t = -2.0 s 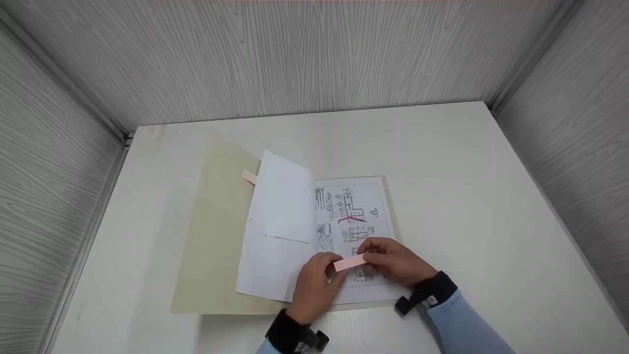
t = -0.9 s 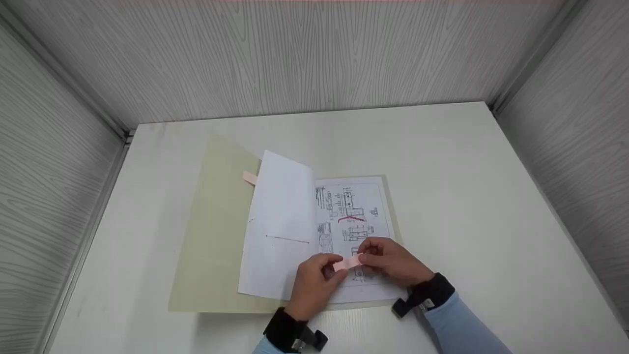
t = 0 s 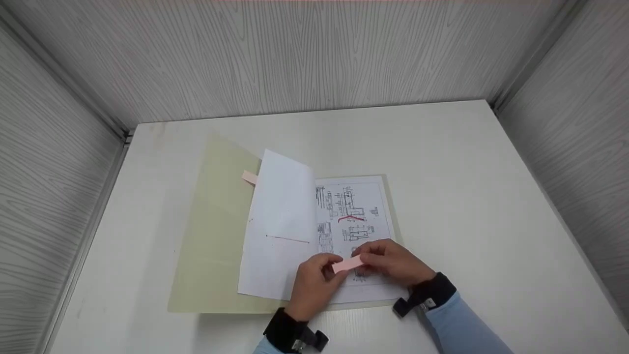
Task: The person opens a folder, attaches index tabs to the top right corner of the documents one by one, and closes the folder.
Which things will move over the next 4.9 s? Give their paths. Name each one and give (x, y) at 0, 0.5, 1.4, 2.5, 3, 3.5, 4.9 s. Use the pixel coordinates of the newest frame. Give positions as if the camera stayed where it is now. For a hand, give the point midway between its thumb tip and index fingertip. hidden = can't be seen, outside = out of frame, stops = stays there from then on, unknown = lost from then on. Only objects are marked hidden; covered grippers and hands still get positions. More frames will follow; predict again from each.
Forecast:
pad of pink index tabs: (348, 264) (347, 266) (346, 267) (347, 272) (346, 269) (352, 267) (413, 221)
right hand: (352, 254) (352, 258) (349, 253) (352, 261) (350, 265) (349, 261) (415, 214)

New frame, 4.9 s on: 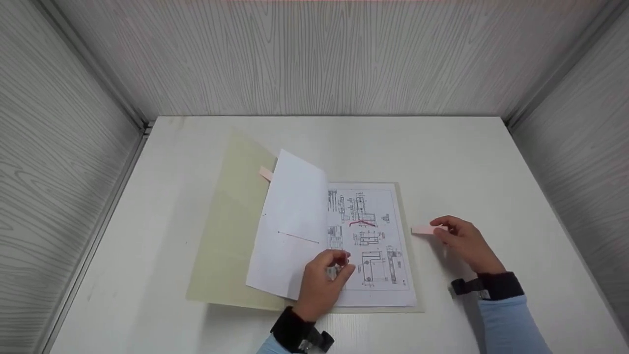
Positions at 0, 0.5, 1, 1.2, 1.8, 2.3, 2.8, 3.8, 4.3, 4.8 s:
pad of pink index tabs: (426, 230) (420, 249) stops
single pink index tab: (347, 261) (348, 260) (348, 260) (350, 261) (355, 270) (365, 270) (364, 267) (359, 271) (388, 213) (387, 211)
left hand: (347, 256) (348, 255) (349, 257) (350, 259) (356, 264) stops
right hand: (426, 223) (423, 248) (421, 250) (414, 240) (349, 259) (361, 255) (363, 252) (357, 261) (383, 207) (382, 202)

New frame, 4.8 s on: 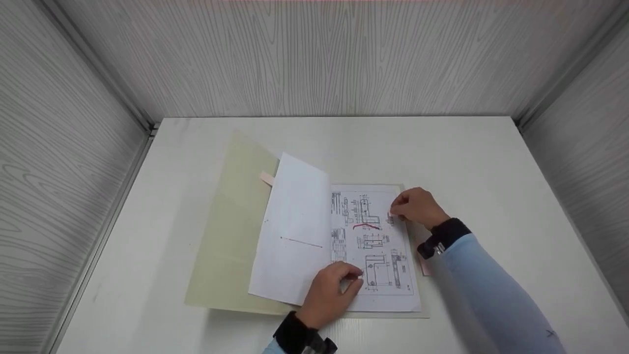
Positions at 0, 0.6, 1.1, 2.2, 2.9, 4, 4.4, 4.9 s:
left hand: (358, 272) (365, 287) unknown

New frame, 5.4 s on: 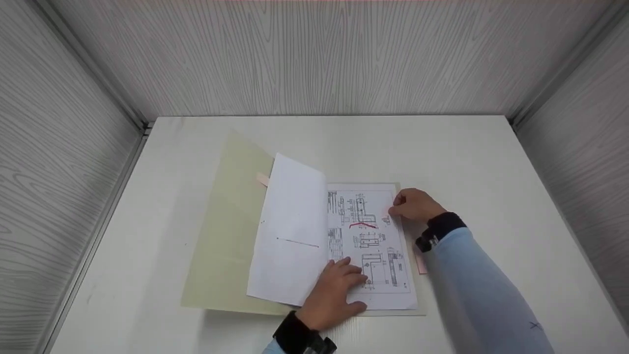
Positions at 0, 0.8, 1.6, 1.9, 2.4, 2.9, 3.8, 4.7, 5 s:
left hand: (363, 288) (362, 287) (363, 287) (363, 286) (363, 286) (363, 286) (364, 286) (363, 289) (346, 295)
right hand: (389, 205) (386, 205) (385, 205) (386, 206) (390, 204) (387, 204) (386, 206) (396, 214) (389, 252)

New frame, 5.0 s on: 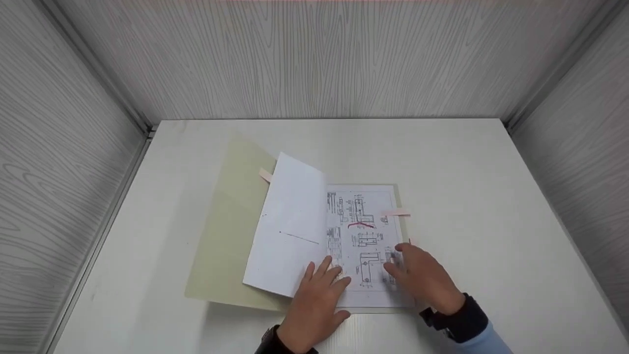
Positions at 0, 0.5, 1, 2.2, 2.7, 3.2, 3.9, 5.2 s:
single pink index tab: (396, 211) (396, 211) (393, 206) (390, 203) (333, 190) (267, 176) stops
technical drawing sheet with red mark: (367, 243) (367, 243) (368, 242) (367, 242) (338, 226) (291, 225) stops
left hand: (344, 292) (335, 298) (335, 296) (337, 295) (362, 311) (343, 270) (321, 270) (361, 288)
right hand: (386, 250) (387, 253) (394, 246) (386, 244) (338, 248) (328, 257) (329, 267) (415, 251)

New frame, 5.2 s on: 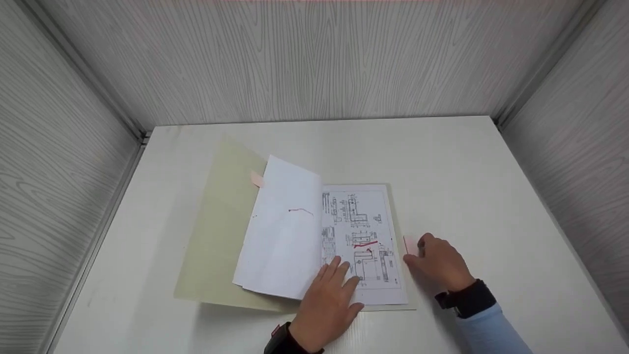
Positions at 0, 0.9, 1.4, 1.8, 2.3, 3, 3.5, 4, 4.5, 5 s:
pad of pink index tabs: (412, 248) (378, 254) (359, 272) (357, 272) (356, 270) (355, 269) (353, 264) (355, 255) (353, 243) (355, 226)
left hand: (355, 286) (364, 266) (353, 270) (351, 272) (348, 270) (348, 268) (345, 263) (344, 261) (341, 250) (351, 229)
right hand: (409, 248) (372, 253) (355, 271) (356, 266) (356, 263) (356, 264) (355, 258) (355, 248) (347, 239) (352, 220)

